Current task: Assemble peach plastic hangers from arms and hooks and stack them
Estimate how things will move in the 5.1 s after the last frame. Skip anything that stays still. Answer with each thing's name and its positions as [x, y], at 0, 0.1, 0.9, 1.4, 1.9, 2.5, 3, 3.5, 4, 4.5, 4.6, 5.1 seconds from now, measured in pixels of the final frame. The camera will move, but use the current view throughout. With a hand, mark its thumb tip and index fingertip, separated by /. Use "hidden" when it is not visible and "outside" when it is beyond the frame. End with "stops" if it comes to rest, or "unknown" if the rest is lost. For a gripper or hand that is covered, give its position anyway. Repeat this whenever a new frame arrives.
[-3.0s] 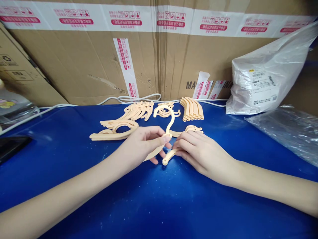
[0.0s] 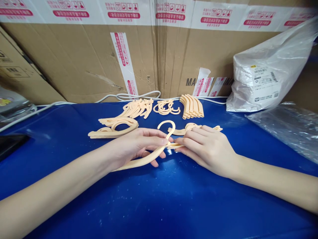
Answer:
peach plastic hanger with hook: [163, 145] [163, 145] [162, 142] [162, 138] [164, 139] [163, 143] [164, 142] [166, 145] [162, 138] [165, 141] stops
curved peach hanger arm: [177, 146] [177, 146] [177, 143] [180, 140] [180, 141] [179, 143] [179, 142] [182, 137] [181, 139] [179, 143] [178, 143] [177, 146]
left hand: [170, 143]/[173, 141] [170, 143]/[171, 142] [172, 145]/[170, 143] [168, 133]/[168, 128] [171, 134]/[173, 133] [173, 138]/[172, 139] [170, 138]/[172, 137] [174, 146]/[172, 143] [170, 132]/[171, 137] [173, 138]/[174, 140] [172, 138]/[173, 140] [177, 140]/[173, 143]
right hand: [179, 147]/[179, 143] [179, 148]/[179, 144] [179, 145]/[178, 141] [181, 143]/[179, 139] [180, 143]/[179, 140] [180, 145]/[177, 141] [180, 144]/[179, 141] [181, 141]/[180, 137] [180, 142]/[179, 138] [179, 145]/[179, 142] [179, 146]/[179, 143] [178, 148]/[176, 143]

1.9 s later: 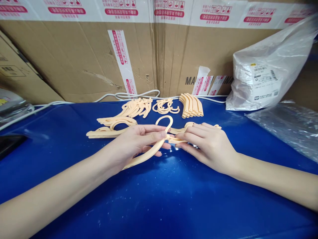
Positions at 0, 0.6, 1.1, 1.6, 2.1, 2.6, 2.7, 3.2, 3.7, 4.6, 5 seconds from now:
curved peach hanger arm: [179, 141] [178, 143] [178, 142] [181, 137] [180, 139] [178, 143] [178, 143] [176, 146] [175, 146] [176, 143] [176, 146]
left hand: [169, 135]/[172, 133] [171, 139]/[170, 140] [169, 138]/[171, 137] [173, 146]/[171, 144] [169, 132]/[170, 137] [172, 138]/[173, 140] [171, 138]/[172, 141] [176, 140]/[171, 144] [171, 140]/[169, 144] [168, 136]/[169, 138] [170, 139]/[171, 141]
right hand: [179, 143]/[178, 140] [179, 146]/[176, 141] [179, 145]/[178, 141] [180, 141]/[179, 137] [179, 142]/[178, 138] [179, 146]/[178, 142] [178, 146]/[178, 143] [177, 148]/[175, 143] [177, 150]/[172, 143] [180, 145]/[175, 141] [178, 147]/[174, 140]

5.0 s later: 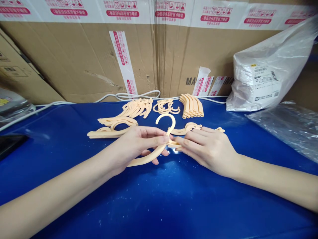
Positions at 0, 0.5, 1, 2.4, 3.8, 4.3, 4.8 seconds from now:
peach plastic hanger with hook: [165, 141] [165, 141] [164, 141] [165, 136] [191, 138] [205, 133] [206, 129]
left hand: [172, 139]/[172, 141] [172, 140]/[171, 144] [171, 140]/[169, 142] [165, 136]/[164, 149] [179, 160]/[169, 152] [178, 156]/[181, 150] [185, 165]/[181, 128]
right hand: [179, 147]/[176, 140] [178, 149]/[175, 141] [178, 151]/[176, 145] [176, 149]/[175, 147] [192, 127]/[190, 128] [203, 123]/[198, 112] [208, 118]/[200, 106]

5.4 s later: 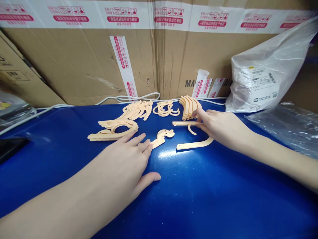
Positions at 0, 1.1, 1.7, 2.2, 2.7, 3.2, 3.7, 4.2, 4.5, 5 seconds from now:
peach plastic hanger with hook: [204, 133] [201, 133] [198, 131] [200, 127] [200, 124] [200, 124] [201, 123] [202, 122] [203, 123] [199, 128]
notched peach hanger end piece: [158, 141] [158, 137] [157, 138] [164, 135] [165, 133] [169, 136] [171, 138] [167, 143] [168, 146] [168, 150]
notched peach hanger end piece: [167, 134] [156, 135] stops
left hand: [159, 176]/[156, 146] [160, 142]/[153, 140] [160, 142]/[154, 141] [165, 136]/[160, 144] [166, 136]/[159, 139] [169, 138]/[165, 146] [170, 141]/[166, 146] [171, 149]/[162, 149] [172, 151]/[162, 148] [170, 151]/[156, 153]
right hand: [202, 122]/[196, 116] [198, 121]/[197, 122] [184, 151]/[189, 151] [184, 149]/[182, 143] [184, 142]/[180, 136] [184, 145]/[177, 138] [184, 144]/[178, 137] [186, 145]/[178, 139] [184, 150]/[178, 141] [185, 154]/[178, 149]

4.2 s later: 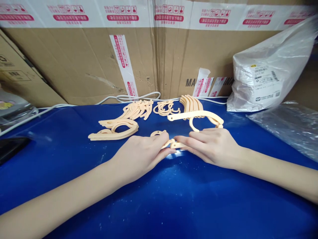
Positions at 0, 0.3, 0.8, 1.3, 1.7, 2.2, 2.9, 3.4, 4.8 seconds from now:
peach plastic hanger with hook: [203, 122] [204, 123] [199, 128] [198, 132] [198, 132] [198, 132] [198, 130] [193, 135] [193, 138]
notched peach hanger end piece: [167, 143] [167, 146] [167, 150] [166, 152] [166, 153] [165, 153] [165, 155] [122, 154] [155, 126]
left hand: [170, 149]/[161, 149] [171, 151]/[161, 148] [169, 152]/[155, 154] [172, 153]/[155, 154] [172, 153]/[155, 155] [171, 154]/[156, 157] [173, 156]/[157, 158] [182, 178]/[161, 170] [160, 164]/[167, 163]
right hand: [185, 145]/[178, 139] [184, 150]/[178, 141] [185, 154]/[178, 149] [184, 156]/[175, 151] [184, 156]/[175, 151] [185, 155]/[174, 149] [185, 156]/[174, 150] [186, 176]/[177, 162] [192, 127]/[183, 123]

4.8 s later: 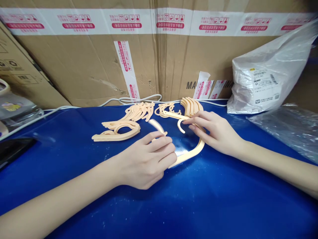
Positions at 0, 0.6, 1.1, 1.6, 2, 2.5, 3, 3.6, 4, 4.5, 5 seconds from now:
peach plastic hanger with hook: [194, 138] [195, 140] [195, 140] [191, 139] [182, 140] [175, 137] [163, 133] [160, 133] [156, 134] [158, 136] [158, 138]
notched peach hanger end piece: [158, 127] [173, 135] [178, 138] hidden hidden hidden hidden hidden hidden hidden hidden
notched peach hanger end piece: [159, 135] [159, 135] [159, 135] [159, 135] [159, 135] [159, 135] [159, 135] [166, 144] [181, 149] [202, 155] [197, 142]
left hand: [163, 162]/[170, 161] [162, 145]/[167, 151] [174, 162]/[173, 157] [165, 153]/[174, 154] [161, 140]/[164, 143] [163, 143]/[165, 138] [160, 129]/[156, 128] [157, 128]/[156, 124] [154, 129]/[150, 130] [154, 131]/[158, 133] [155, 129]/[157, 132]
right hand: [192, 128]/[184, 125] [195, 123]/[189, 119] [193, 125]/[189, 120] [190, 130]/[186, 123] [188, 141]/[181, 133] [187, 154]/[178, 139] [176, 169]/[163, 130] [182, 141]/[175, 128] [192, 141]/[188, 141] [191, 135]/[191, 138] [194, 146]/[194, 149]

